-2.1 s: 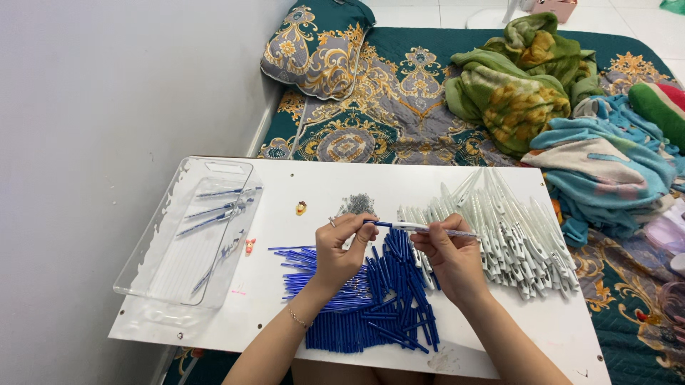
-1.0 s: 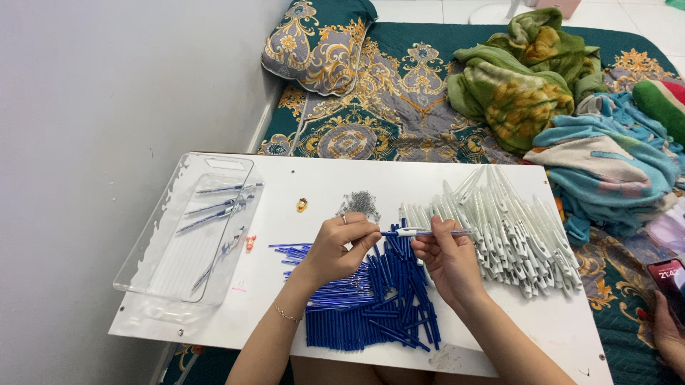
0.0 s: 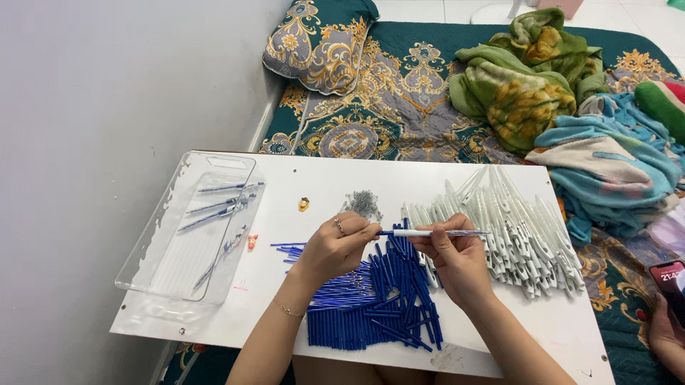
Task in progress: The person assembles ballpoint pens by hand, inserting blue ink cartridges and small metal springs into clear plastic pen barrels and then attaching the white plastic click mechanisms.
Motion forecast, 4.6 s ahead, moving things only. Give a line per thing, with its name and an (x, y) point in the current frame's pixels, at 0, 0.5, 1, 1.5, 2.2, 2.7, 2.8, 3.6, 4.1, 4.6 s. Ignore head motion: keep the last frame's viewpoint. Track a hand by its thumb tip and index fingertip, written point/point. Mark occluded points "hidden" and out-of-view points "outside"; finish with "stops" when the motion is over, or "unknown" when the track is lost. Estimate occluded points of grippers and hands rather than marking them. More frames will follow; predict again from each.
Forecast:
clear pen barrel with white clip: (437, 233) (417, 251) (397, 269) (398, 260) (397, 255) (400, 260) (401, 265) (399, 265) (395, 247) (397, 247)
dark blue plunger tube: (383, 232) (364, 224) (424, 246) (436, 242) (432, 242) (434, 240) (435, 242) (447, 245) (438, 242) (430, 246)
left hand: (375, 228)/(383, 231) (395, 241)/(410, 241) (405, 263)/(415, 263) (410, 256)/(417, 257) (411, 255)/(419, 251) (409, 251)/(416, 258) (406, 253)/(419, 260) (414, 260)/(426, 258) (407, 243)/(420, 236) (410, 244)/(422, 239)
right hand: (438, 227)/(440, 232) (406, 259)/(419, 254) (427, 239)/(415, 231) (431, 242)/(429, 236) (431, 235)/(429, 235) (428, 234)/(424, 238) (431, 236)/(425, 241) (451, 241)/(443, 240) (442, 238)/(433, 237) (427, 238)/(422, 240)

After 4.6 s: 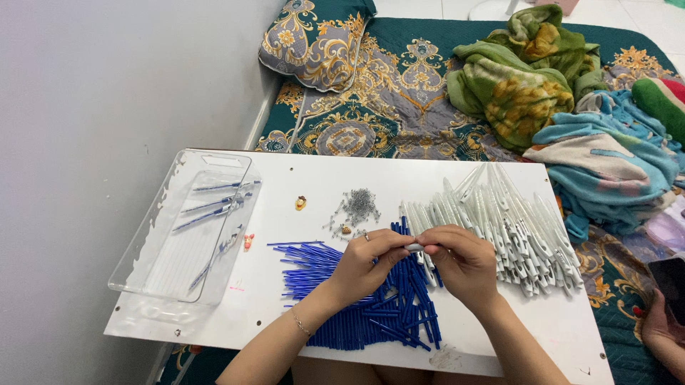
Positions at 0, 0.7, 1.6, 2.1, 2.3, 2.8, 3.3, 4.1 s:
clear pen barrel with white clip: (394, 248) (401, 259) (404, 266) (400, 268) (401, 269) (398, 251) (400, 249) (404, 254)
dark blue plunger tube: (427, 247) hidden hidden hidden hidden hidden (432, 231) hidden
left hand: (406, 245)/(419, 240) (398, 254)/(421, 242) (402, 262)/(422, 250) (401, 262)/(422, 252) (400, 265)/(422, 256) (398, 247)/(418, 235) (392, 251)/(413, 235) (399, 249)/(415, 246)
right hand: (424, 239)/(419, 242) (434, 238)/(427, 233) (440, 244)/(428, 239) (435, 254)/(421, 244) (433, 260)/(420, 247) (427, 237)/(419, 228) (449, 217)/(455, 179) (432, 225)/(427, 230)

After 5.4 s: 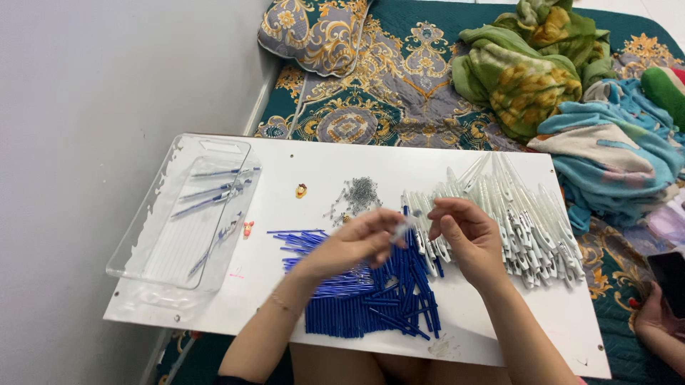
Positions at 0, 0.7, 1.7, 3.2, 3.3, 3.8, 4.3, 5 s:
clear pen barrel with white clip: (390, 238) (214, 195) stops
clear pen barrel with white clip: hidden hidden (425, 231) (389, 240) (389, 241) (386, 231) (401, 209) (435, 231)
blue ink cartridge: hidden hidden (301, 234) (332, 232) (332, 232) (334, 214) (336, 204) (335, 214)
left hand: (389, 234)/(405, 225) (201, 208)/(216, 194) (301, 236)/(303, 235) (331, 186)/(337, 192) (334, 185)/(339, 192) (342, 196)/(349, 194) (345, 197)/(353, 186) (336, 218)/(336, 213)
right hand: (440, 217)/(434, 204) (421, 229)/(421, 214) (418, 232)/(426, 226) (403, 244)/(404, 236) (397, 249)/(400, 238) (405, 245)/(406, 239) (421, 221)/(426, 217) (456, 207)/(452, 205)

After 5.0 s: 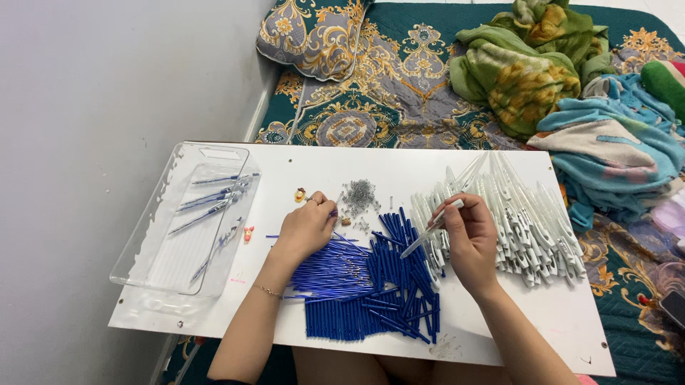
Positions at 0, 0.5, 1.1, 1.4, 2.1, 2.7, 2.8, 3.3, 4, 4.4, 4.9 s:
clear pen barrel with white clip: (430, 230) (429, 236) (431, 244) (427, 246) (427, 249) (414, 243) (411, 249) (443, 233) (444, 230) (428, 241) (427, 241)
blue ink cartridge: (332, 215) (330, 210) (330, 208) (331, 215) (330, 221) (361, 231) (366, 236) (397, 210) (374, 214) (362, 209) (374, 215)
small metal spring: hidden hidden hidden hidden (337, 221) (379, 236) (383, 246) (416, 227) (405, 236) (399, 241) (397, 236)
left hand: (333, 219)/(334, 214) (330, 215)/(327, 212) (331, 212)/(327, 208) (336, 220)/(334, 217) (331, 221)/(328, 219) (376, 237)/(375, 234) (382, 242)/(383, 244) (411, 220)/(417, 204) (361, 202)/(370, 203) (339, 196)/(345, 194) (358, 205)/(367, 207)
right hand: (451, 205)/(447, 204) (440, 209)/(437, 206) (433, 214)/(425, 211) (428, 219)/(420, 214) (423, 222)/(414, 218) (390, 255)/(388, 241) (384, 258)/(385, 255) (413, 230)/(415, 228) (419, 231)/(415, 213) (402, 243)/(397, 233) (399, 242)/(396, 235)

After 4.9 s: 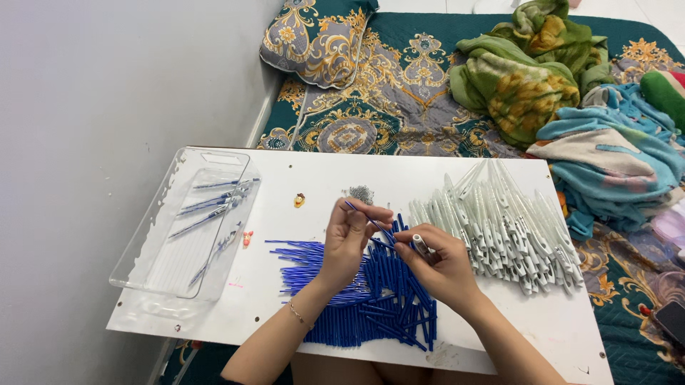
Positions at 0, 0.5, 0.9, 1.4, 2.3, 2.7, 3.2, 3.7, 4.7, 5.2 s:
clear pen barrel with white clip: (423, 247) (432, 242) (407, 250) (404, 249) (401, 270) (400, 264) (376, 213) (371, 228) (380, 224) (378, 222)
blue ink cartridge: (371, 220) (381, 220) (361, 211) (370, 214) (392, 225) (412, 230) hidden hidden hidden hidden
dark blue plunger tube: hidden hidden hidden hidden hidden hidden (390, 236) (387, 242) (453, 220) (431, 223)
left hand: (355, 211)/(364, 212) (400, 235)/(399, 224) (382, 222)/(379, 214) (390, 227)/(388, 221) (397, 235)/(411, 229) (403, 248)/(414, 221) (373, 217)/(382, 207) (370, 226)/(385, 215) (372, 226)/(394, 217) (369, 226)/(391, 216)
right hand: (396, 247)/(393, 240) (400, 243)/(402, 231) (405, 250)/(388, 232) (404, 252)/(388, 234) (394, 251)/(388, 241) (402, 247)/(404, 232) (398, 246)/(398, 238) (390, 248)/(388, 243) (460, 213)/(450, 213) (429, 221)/(421, 217)

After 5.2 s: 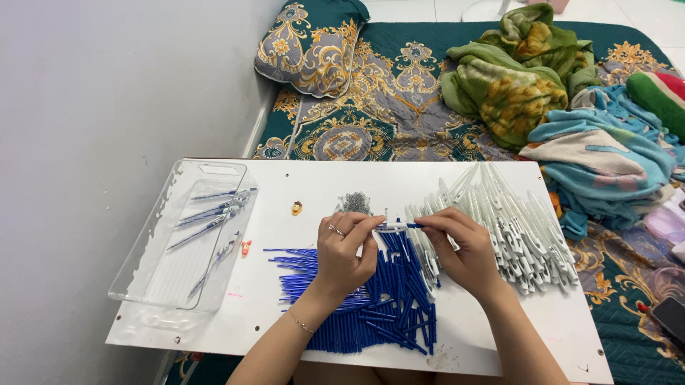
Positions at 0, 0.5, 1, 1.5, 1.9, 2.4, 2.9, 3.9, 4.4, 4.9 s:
clear pen barrel with white clip: (374, 227) (385, 230) (386, 229) (387, 232) (391, 235) (391, 236) (391, 236) (200, 235) stops
blue ink cartridge: hidden hidden hidden hidden hidden hidden hidden hidden (338, 253) (349, 214)
left hand: (365, 231)/(386, 220) (374, 233)/(397, 223) (370, 230)/(399, 220) (373, 230)/(400, 222) (385, 234)/(403, 225) (386, 235)/(397, 230) (384, 236)/(396, 230) (187, 226)/(193, 209) (338, 254)/(343, 250) (329, 216)/(335, 214)
right hand: (423, 224)/(415, 220) (430, 223)/(418, 225) (430, 225)/(428, 220) (436, 230)/(426, 212) (433, 229)/(428, 226) (427, 229)/(425, 227) (426, 229)/(422, 225) (396, 253)/(389, 248) (397, 253)/(395, 249) (389, 251)/(384, 233)

